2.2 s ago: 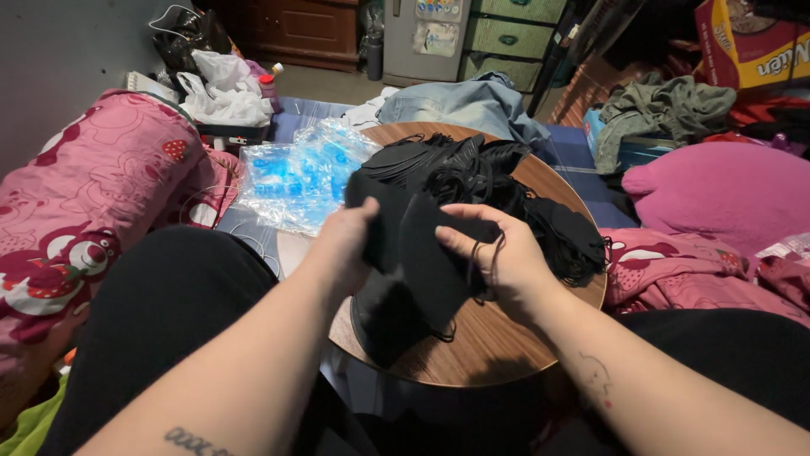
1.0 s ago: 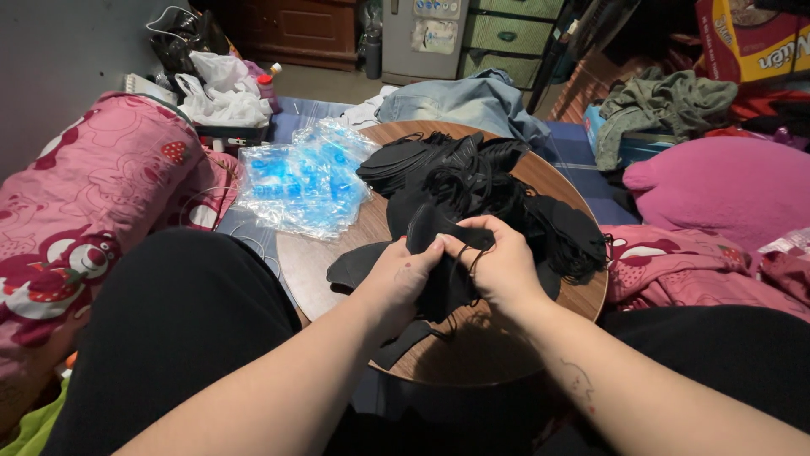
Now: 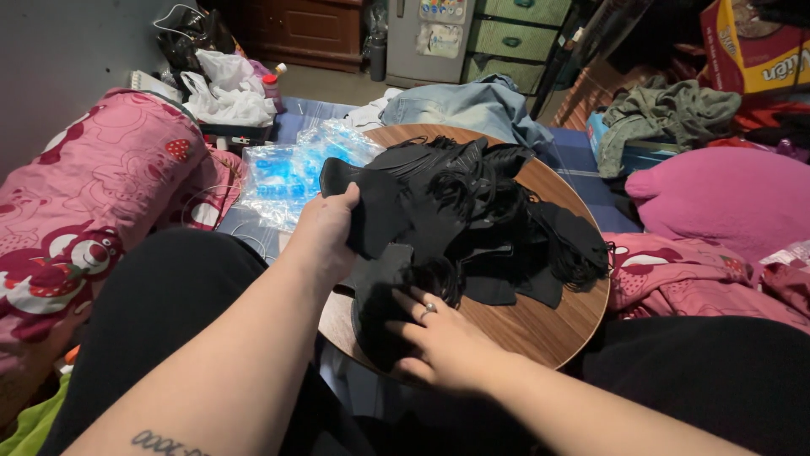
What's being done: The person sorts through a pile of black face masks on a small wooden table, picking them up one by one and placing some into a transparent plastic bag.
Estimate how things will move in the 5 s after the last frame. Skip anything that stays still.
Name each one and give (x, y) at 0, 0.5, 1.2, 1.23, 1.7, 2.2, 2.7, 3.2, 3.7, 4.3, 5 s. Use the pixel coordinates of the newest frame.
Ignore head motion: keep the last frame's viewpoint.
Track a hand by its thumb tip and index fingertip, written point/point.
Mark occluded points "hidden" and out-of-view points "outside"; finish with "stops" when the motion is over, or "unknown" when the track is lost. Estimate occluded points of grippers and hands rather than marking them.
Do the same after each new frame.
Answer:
stack of black face masks: (371, 209) (372, 212) (363, 209) (363, 208) (362, 210) (364, 210) (369, 213) (369, 215) (373, 219) (387, 225) (401, 234)
left hand: (358, 182)/(365, 189) (359, 185)/(359, 194) (357, 176)/(348, 190) (356, 177)/(348, 190) (357, 176)/(347, 191) (356, 181)/(345, 194) (360, 184)/(346, 200) (364, 183)/(351, 200) (366, 189)/(353, 205) (376, 205)/(370, 218) (388, 218)/(382, 226)
right hand: (400, 363)/(390, 326) (397, 364)/(381, 325) (413, 317)/(421, 318) (416, 317)/(423, 318) (442, 319)/(416, 294) (430, 333)/(432, 306) (433, 347)/(435, 301) (425, 342)/(426, 300) (424, 345)/(424, 300) (426, 331)/(425, 301) (437, 319)/(430, 300)

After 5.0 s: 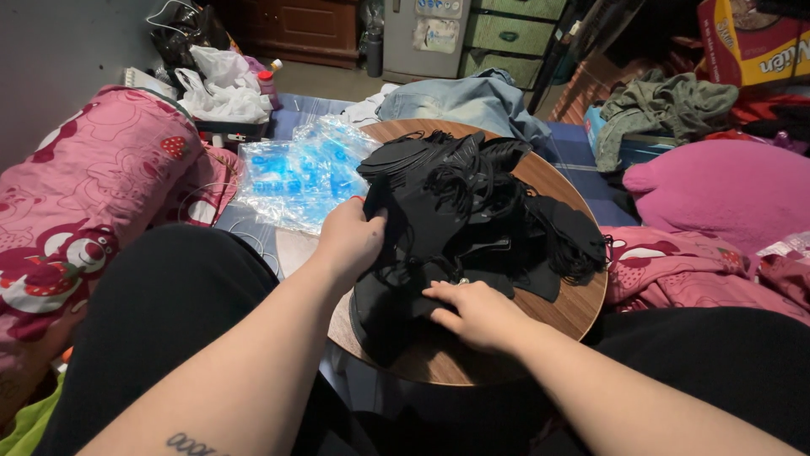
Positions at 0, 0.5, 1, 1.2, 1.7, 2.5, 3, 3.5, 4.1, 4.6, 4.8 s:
stack of black face masks: (397, 228) (398, 227) (410, 219) (425, 220) (428, 233) (412, 219) (402, 214) (435, 244) (444, 252) (392, 208) (391, 209)
black face mask: hidden hidden hidden hidden hidden (435, 299) (441, 251) (445, 247) hidden hidden hidden
left hand: (384, 212)/(378, 220) (385, 214)/(380, 224) (405, 206)/(404, 198) (421, 214)/(422, 199) (435, 218)/(430, 220) (418, 196)/(412, 204) (426, 206)/(419, 213) (435, 180)/(443, 232) (467, 215)/(454, 233) (376, 158)/(378, 180) (380, 160)/(378, 183)
right hand: (433, 313)/(427, 294) (440, 302)/(430, 287) (436, 302)/(429, 293) (430, 302)/(426, 293) (428, 305)/(424, 292) (455, 292)/(448, 277) (443, 229)/(443, 218) (452, 227)/(456, 223) (450, 229)/(460, 224) (426, 338)/(419, 284) (438, 352)/(417, 303)

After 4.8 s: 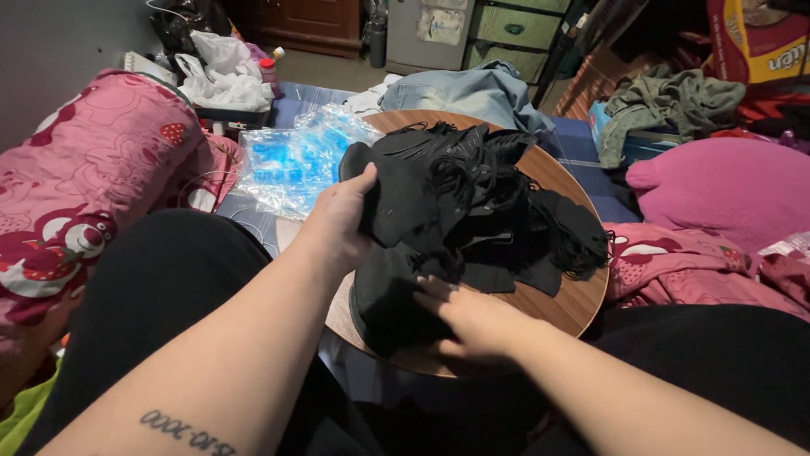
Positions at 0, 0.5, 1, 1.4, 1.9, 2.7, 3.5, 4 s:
stack of black face masks: (395, 200) (388, 199) (418, 230) (443, 243) (438, 237) (399, 207) (385, 199) (416, 227)
black face mask: hidden (424, 288) (446, 243) (453, 243) hidden hidden hidden hidden
black face mask: hidden hidden hidden hidden hidden (387, 290) (421, 268) (442, 258)
left hand: (385, 149)/(381, 174) (376, 153)/(371, 175) (447, 206)/(439, 214) (416, 160)/(455, 217) (459, 194)/(444, 212) (389, 171)/(398, 181) (381, 158)/(371, 180) (452, 201)/(445, 219)
right hand: (439, 345)/(418, 296) (448, 281)/(432, 270) (451, 218)/(454, 211) (455, 220)/(463, 217) (465, 213)/(469, 220) (396, 360)/(371, 325) (437, 255)/(428, 242) (449, 227)/(461, 198)

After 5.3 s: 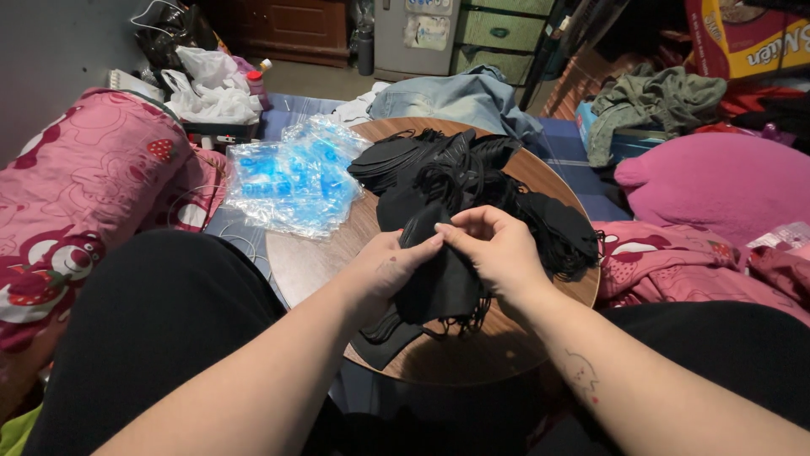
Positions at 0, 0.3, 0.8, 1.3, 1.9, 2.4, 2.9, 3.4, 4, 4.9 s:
stack of black face masks: (437, 266) (404, 222) (381, 213) (381, 217) (382, 221) (367, 212) (388, 223) (428, 258) (429, 257) (364, 207)
black face mask: hidden hidden (374, 303) (374, 303) (374, 303) (403, 280) (421, 258) (437, 260) hidden hidden
left hand: (459, 230)/(449, 249) (406, 180)/(397, 198) (367, 180)/(375, 187) (369, 184)/(377, 193) (371, 186)/(381, 197) (354, 167)/(347, 187) (424, 204)/(407, 213) (418, 173)/(430, 232) (454, 222)/(440, 242) (347, 173)/(359, 186)
right hand: (441, 229)/(455, 220) (445, 242)/(448, 241) (385, 362)/(363, 341) (386, 371)/(362, 337) (403, 351)/(368, 323) (422, 264)/(422, 249) (435, 221)/(441, 199) (439, 227)/(447, 213) (450, 223)/(454, 226) (382, 373)/(350, 350)

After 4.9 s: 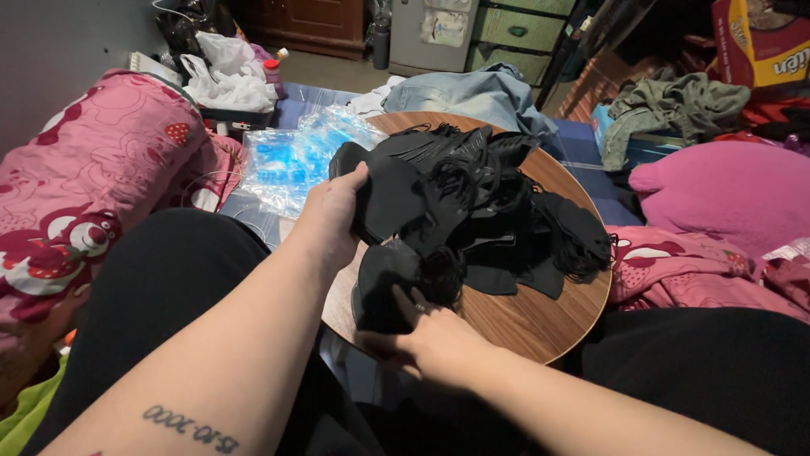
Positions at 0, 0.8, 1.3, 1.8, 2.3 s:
stack of black face masks: (382, 198) (382, 201) (370, 204) (417, 241) (454, 264)
black face mask: (387, 285) (389, 290) (458, 220) (453, 255) (460, 267)
left hand: (368, 162)/(378, 176) (371, 164)/(372, 180) (364, 162)/(348, 189) (456, 224)/(446, 232) (470, 198)/(458, 239)
right hand: (391, 364)/(361, 339) (403, 322)/(397, 292) (484, 204)/(502, 180) (457, 223)/(465, 201) (457, 230)/(466, 214)

